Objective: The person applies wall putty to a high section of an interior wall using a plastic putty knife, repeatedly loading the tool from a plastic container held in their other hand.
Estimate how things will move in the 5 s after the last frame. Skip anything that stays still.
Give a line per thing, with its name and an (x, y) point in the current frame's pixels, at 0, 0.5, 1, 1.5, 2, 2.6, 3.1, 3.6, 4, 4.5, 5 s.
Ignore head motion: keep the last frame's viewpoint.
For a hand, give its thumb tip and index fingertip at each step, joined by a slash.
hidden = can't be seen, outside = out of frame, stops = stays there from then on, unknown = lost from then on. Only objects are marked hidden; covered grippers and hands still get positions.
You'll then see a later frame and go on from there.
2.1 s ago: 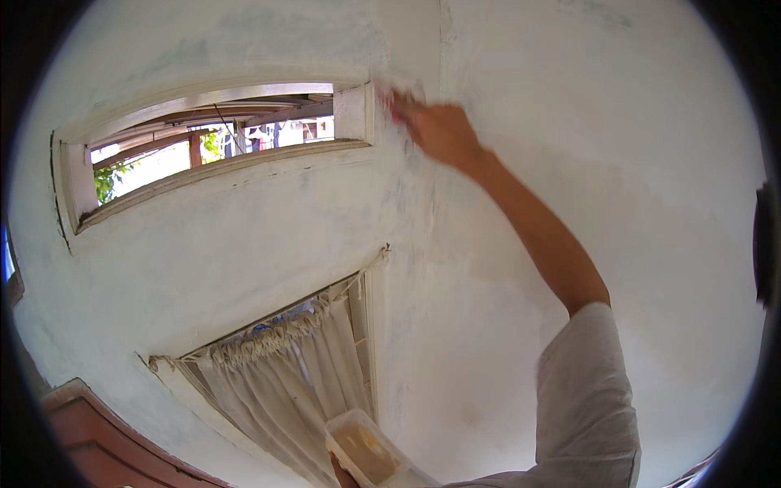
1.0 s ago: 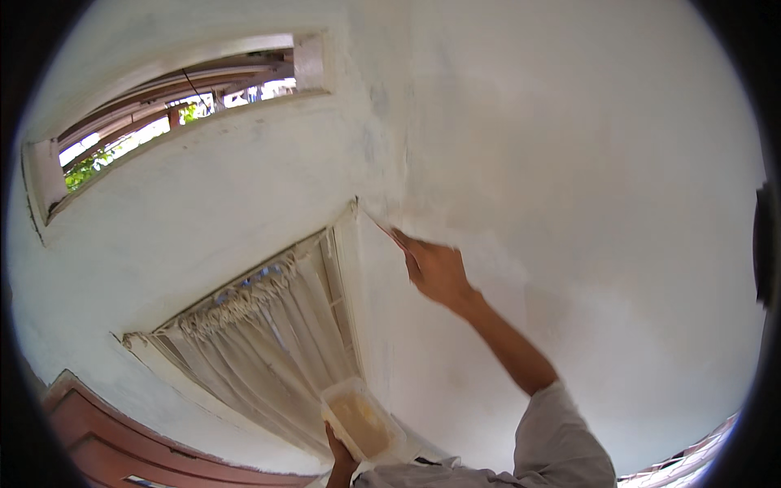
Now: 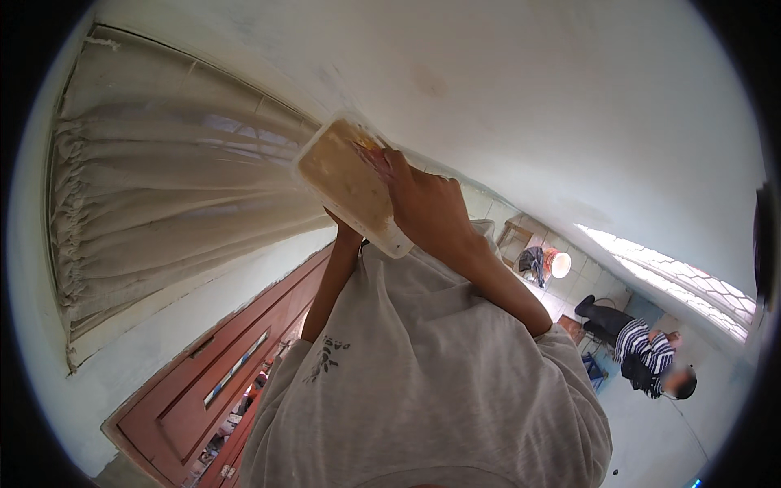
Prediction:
red plastic putty knife: (373, 160) (364, 175) (364, 186) (355, 190) (369, 191) (419, 102) outside hidden outside hidden outside
clear plastic putty container: (351, 183) (355, 185) (358, 187) (360, 189) (369, 186) (337, 188) (324, 208) (324, 197) (326, 194) (325, 189) (329, 178)
right hand: (400, 190)/(393, 156) (393, 205)/(384, 162) (399, 204)/(383, 164) (390, 202)/(373, 168) (393, 191)/(387, 172) (438, 115)/(438, 103) outside unknown

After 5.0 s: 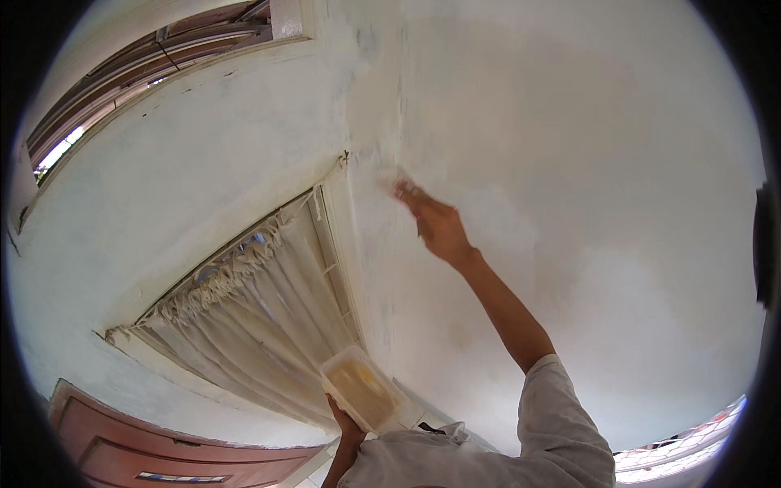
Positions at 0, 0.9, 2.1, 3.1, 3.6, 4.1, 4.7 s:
red plastic putty knife: (395, 184) (411, 115) (366, 85) (371, 83) (409, 105) (380, 164) (421, 194)
right hand: (420, 217)/(401, 187) (430, 143)/(411, 113) (386, 119)/(365, 87) (384, 112)/(367, 80) (429, 128)/(407, 100) (395, 184)/(378, 158) (437, 192)/(433, 190)

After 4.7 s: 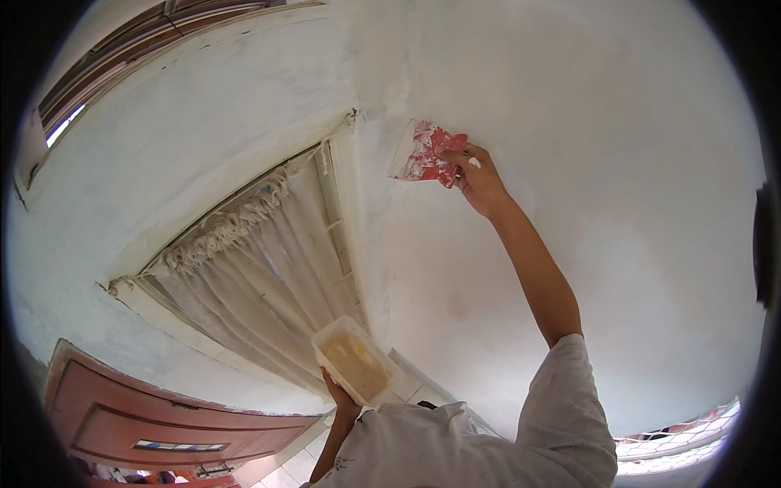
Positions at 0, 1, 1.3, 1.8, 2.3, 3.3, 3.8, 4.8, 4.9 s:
red plastic putty knife: (427, 154) (419, 11) (375, 38) (418, 83) (382, 116) (390, 171) outside (386, 77) (377, 137)
right hand: (443, 152)/(439, 151) (435, 46)/(412, 22) (392, 67)/(376, 39) (435, 111)/(418, 83) (396, 139)/(383, 105) (414, 191)/(391, 164) outside (402, 106)/(386, 76) (392, 161)/(379, 134)

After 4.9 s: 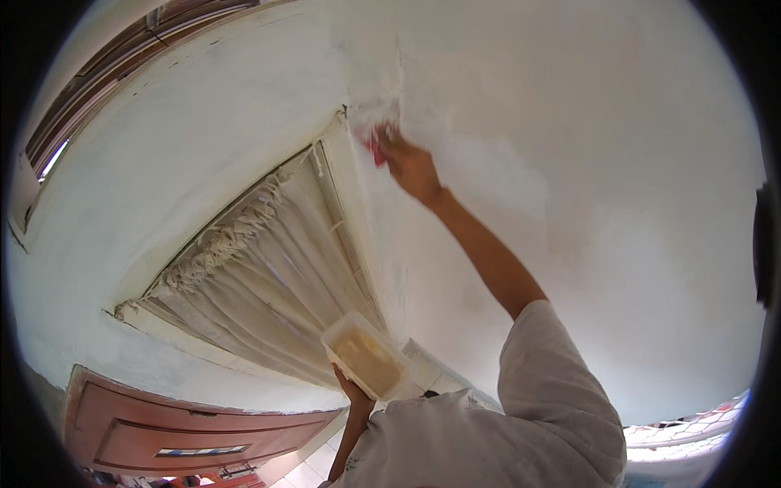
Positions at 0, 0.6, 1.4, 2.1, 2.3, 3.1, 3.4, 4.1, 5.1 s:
red plastic putty knife: (376, 131) (440, 333) (403, 359) (395, 366) (400, 370) (467, 324) (455, 269) (390, 87) (377, 135)
clear plastic putty container: (364, 356) (379, 358) (381, 372) (388, 375) (391, 375) (388, 358) hidden hidden hidden
left hand: (333, 365)/(351, 349) (342, 355)/(354, 341) (370, 362)/(385, 350) (369, 361)/(385, 350) (367, 361)/(383, 349) (364, 354)/(382, 343) unknown
right hand: (394, 154)/(377, 127) (453, 338)/(456, 329) (418, 375)/(417, 351) (417, 379)/(412, 361) (418, 376)/(414, 363) (488, 329)/(482, 313) (475, 275)/(466, 264) (408, 112)/(393, 79) (395, 160)/(379, 128)

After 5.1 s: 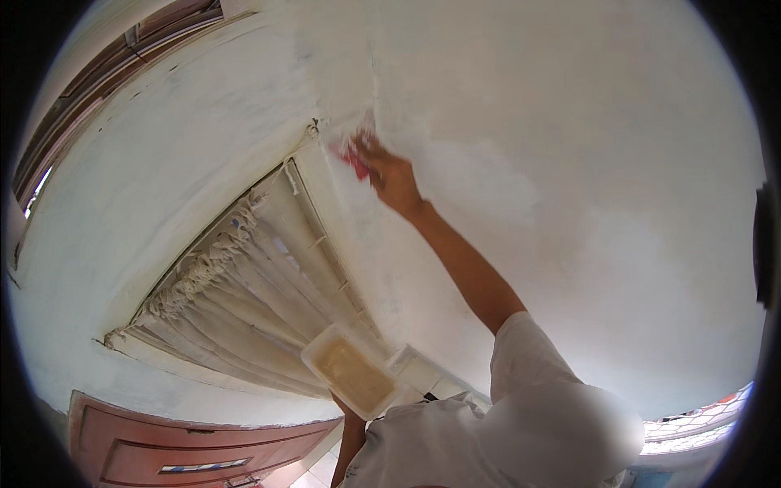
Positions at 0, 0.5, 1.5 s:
red plastic putty knife: (353, 146) (382, 115) (364, 36)
right hand: (372, 170)/(353, 139) (401, 142)/(380, 113) (389, 73)/(366, 37)

